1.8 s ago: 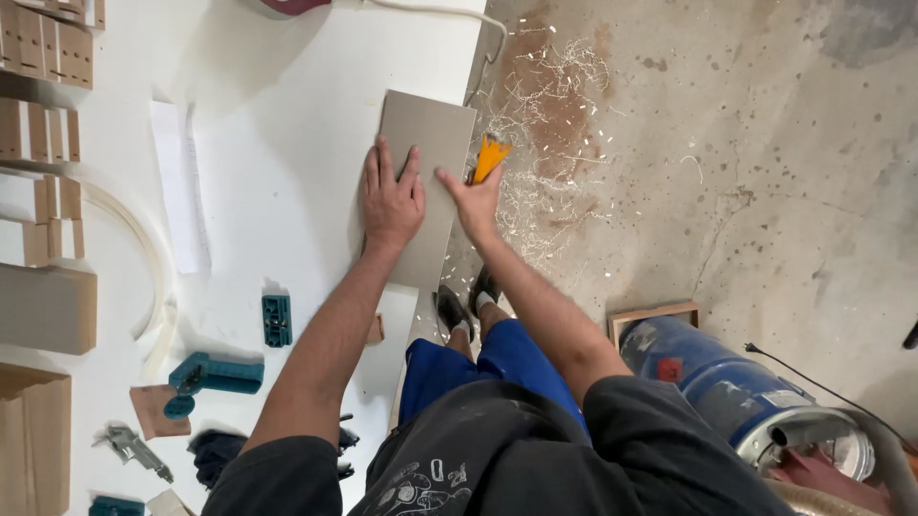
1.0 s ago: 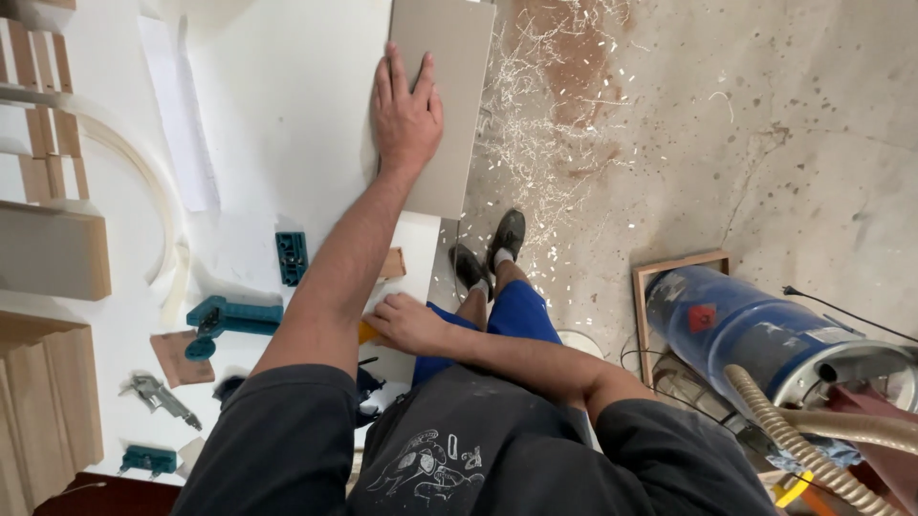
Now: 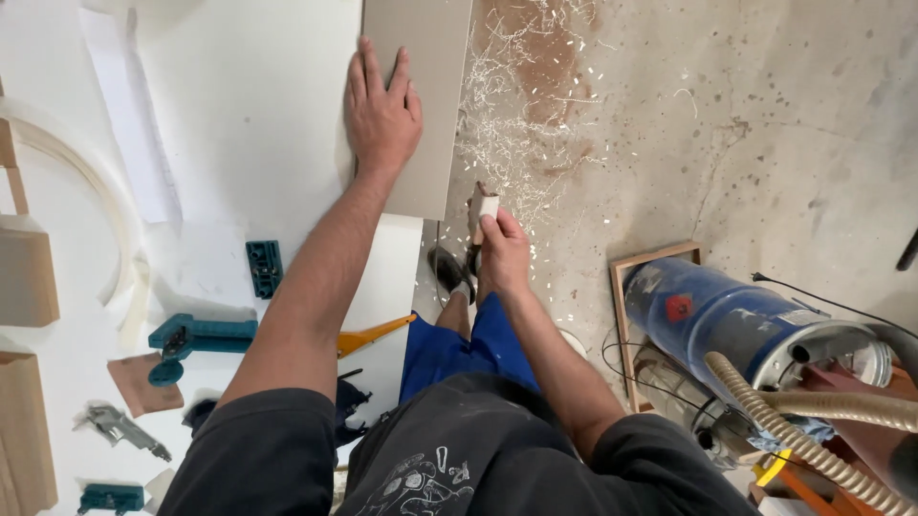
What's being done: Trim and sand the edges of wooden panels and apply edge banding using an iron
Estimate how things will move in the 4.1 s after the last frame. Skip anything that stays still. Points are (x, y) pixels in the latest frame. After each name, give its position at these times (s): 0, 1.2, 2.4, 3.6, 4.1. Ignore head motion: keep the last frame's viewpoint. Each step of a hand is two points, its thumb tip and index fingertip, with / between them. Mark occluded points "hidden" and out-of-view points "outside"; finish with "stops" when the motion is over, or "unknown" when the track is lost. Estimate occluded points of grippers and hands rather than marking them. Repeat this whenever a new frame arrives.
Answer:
wooden sanding block with sandpaper: (485, 209) (433, 213) (444, 137) outside outside
right hand: (484, 219)/(487, 201) (433, 228)/(435, 213) (441, 156)/(444, 131) (456, 7)/outside outside

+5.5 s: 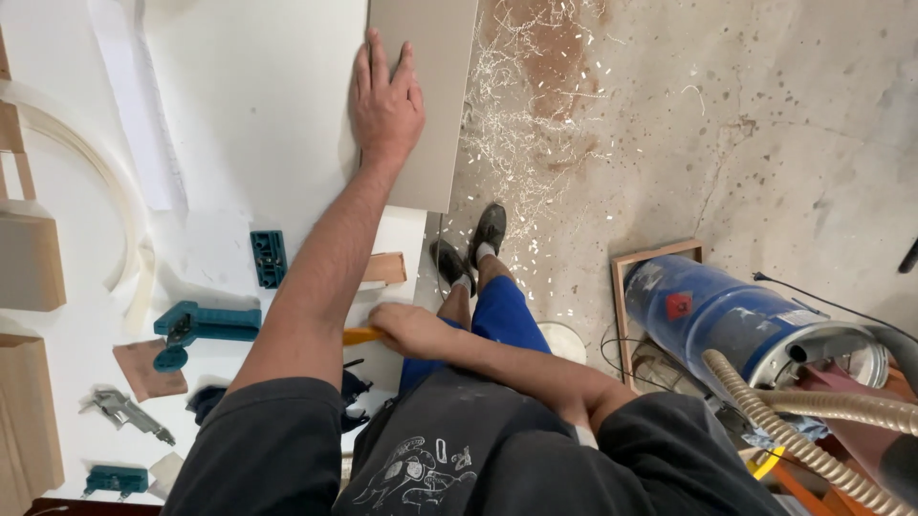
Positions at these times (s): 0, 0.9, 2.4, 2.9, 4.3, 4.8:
grey-beige wooden panel: (413, 95) (413, 95) (413, 95) (491, 203) outside outside
orange scraper: (370, 334) (447, 188) (376, 308) stops
left hand: (411, 80)/(407, 43) (411, 78)/(407, 43) (413, 67)/(373, 28) (501, 223)/(462, 197) outside outside
right hand: (382, 336)/(372, 329) (448, 177)/(441, 193) (439, 171)/(444, 160) (659, 90)/(587, 108) outside outside

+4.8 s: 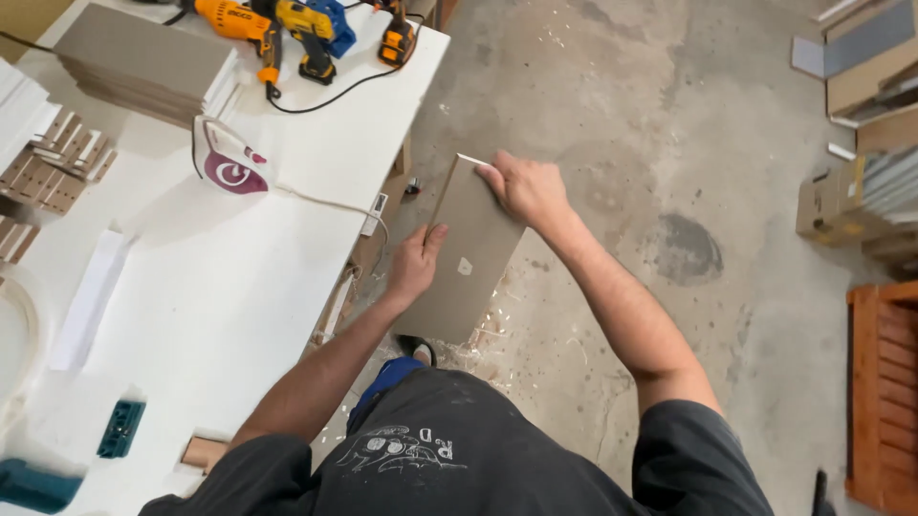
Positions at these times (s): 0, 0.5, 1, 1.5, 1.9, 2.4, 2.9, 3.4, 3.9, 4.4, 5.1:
grey-beige wooden panel: (463, 254) (410, 157) (364, 128) (354, 140) (339, 205) (280, 261) (301, 267) (288, 344) (261, 390) (210, 364) (265, 322)
left hand: (440, 225)/(435, 250) (376, 131)/(377, 163) (326, 112)/(334, 144) (328, 145)/(332, 175) (303, 207)/(319, 237) (242, 228)/(222, 249) (197, 271)/(208, 278) (190, 341)/(195, 354) (173, 411)/(178, 397) (256, 437)/(238, 415) (187, 469)/(212, 436)
right hand: (480, 172)/(502, 176) (471, 70)/(465, 61) (394, 32)/(392, 24) (356, 49)/(337, 36) (312, 108)/(302, 109) (322, 208)/(330, 214) (371, 251)/(366, 258) (355, 333)/(346, 342) (319, 305)/(303, 323) (281, 400)/(273, 421) (314, 335)/(324, 339)

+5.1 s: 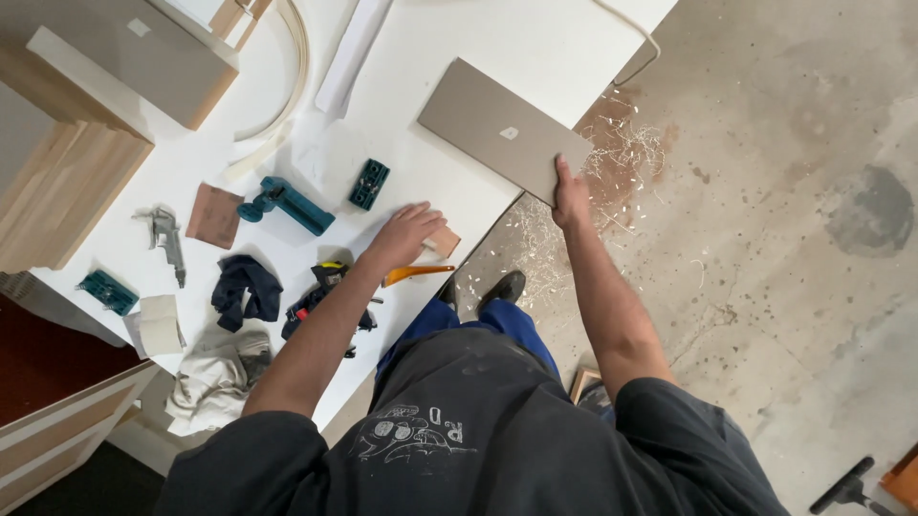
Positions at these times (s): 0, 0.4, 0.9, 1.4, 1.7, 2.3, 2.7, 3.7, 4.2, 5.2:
wooden sanding block with sandpaper: (439, 238) (471, 227) (507, 235) (528, 229) (550, 231) (560, 223) (558, 238) (566, 211) (548, 200) (557, 178)
left hand: (418, 244)/(442, 224) (460, 238)/(465, 224) (496, 216)/(491, 206) (487, 204)/(487, 177) (505, 212)/(501, 191) (532, 228)/(555, 203) (550, 246)/(546, 230) (559, 143)/(554, 108) (551, 132)/(547, 111) (554, 128)/(547, 109)
right hand: (560, 162)/(555, 170) (487, 247)/(494, 199) (516, 241)/(523, 228) (533, 237)/(542, 215) (528, 235)/(559, 221) (540, 243)/(578, 216) (569, 259)/(612, 244) (558, 214)/(570, 204) (541, 201)/(552, 191) (553, 179)/(559, 170)

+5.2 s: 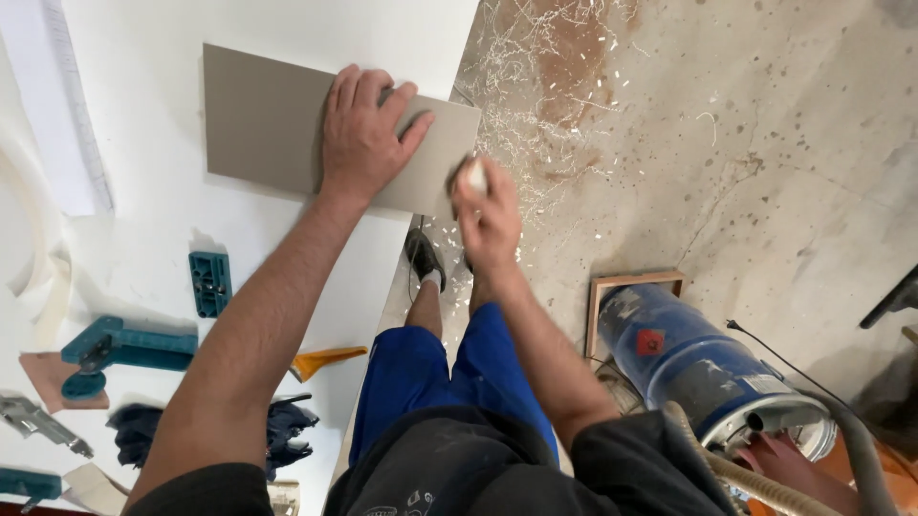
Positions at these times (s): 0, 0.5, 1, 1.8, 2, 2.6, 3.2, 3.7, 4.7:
grey-beige wooden panel: (341, 132) (341, 132) (341, 132) (341, 132) (341, 132) (341, 132) (341, 132) (352, 152) (346, 139)
wooden sanding block with sandpaper: (469, 176) (472, 167) (465, 209) (480, 125) (446, 180) (369, 279) stops
left hand: (431, 114)/(408, 88) (430, 114)/(409, 89) (429, 113)/(407, 91) (431, 114)/(409, 91) (429, 115)/(409, 93) (430, 117)/(411, 93) (429, 119)/(411, 94) (441, 143)/(415, 110) (273, 156)/(290, 158)
right hand: (458, 195)/(459, 183) (459, 189)/(462, 176) (451, 225)/(451, 217) (465, 140)/(464, 133) (436, 194)/(434, 198) (467, 238)/(440, 189) (482, 272)/(469, 220) (459, 190)/(456, 184) (457, 194)/(457, 178)

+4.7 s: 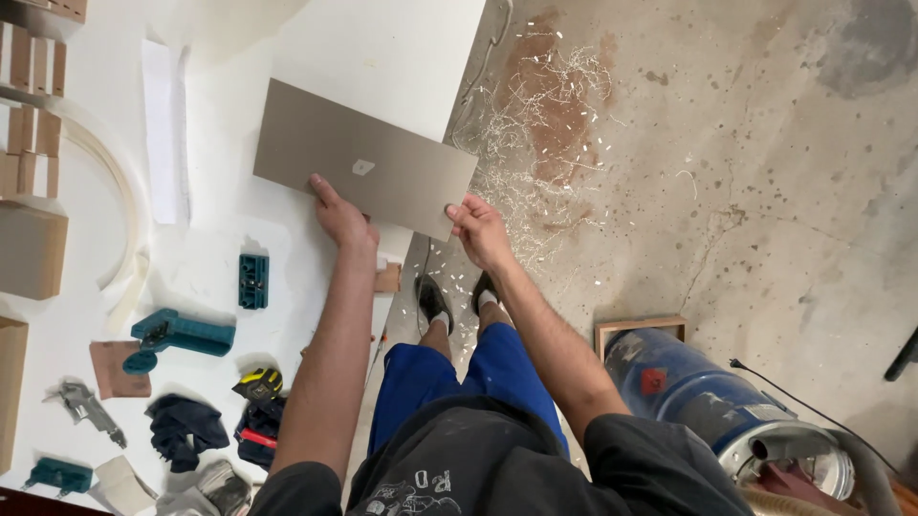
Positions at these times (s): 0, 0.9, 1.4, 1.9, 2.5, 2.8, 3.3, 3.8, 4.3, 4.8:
wooden sanding block with sandpaper: (386, 277) (386, 277) (386, 277) (386, 277) (386, 277) (386, 277) (373, 280) (466, 233) (461, 208) (453, 215)
left hand: (310, 161)/(321, 173) (331, 185)/(328, 189) (342, 191)/(337, 204) (424, 150)/(410, 124) (422, 148)/(408, 125) (420, 146)/(407, 123) (421, 147)/(406, 120) (416, 143)/(403, 120) stops
right hand: (452, 209)/(452, 198) (451, 203)/(448, 194) (451, 202)/(449, 193) (469, 165)/(472, 166) (452, 210)/(455, 209) (449, 224)/(453, 218) (372, 300)/(375, 271) (452, 250)/(463, 235) (451, 224)/(456, 211) (447, 228)/(443, 221)

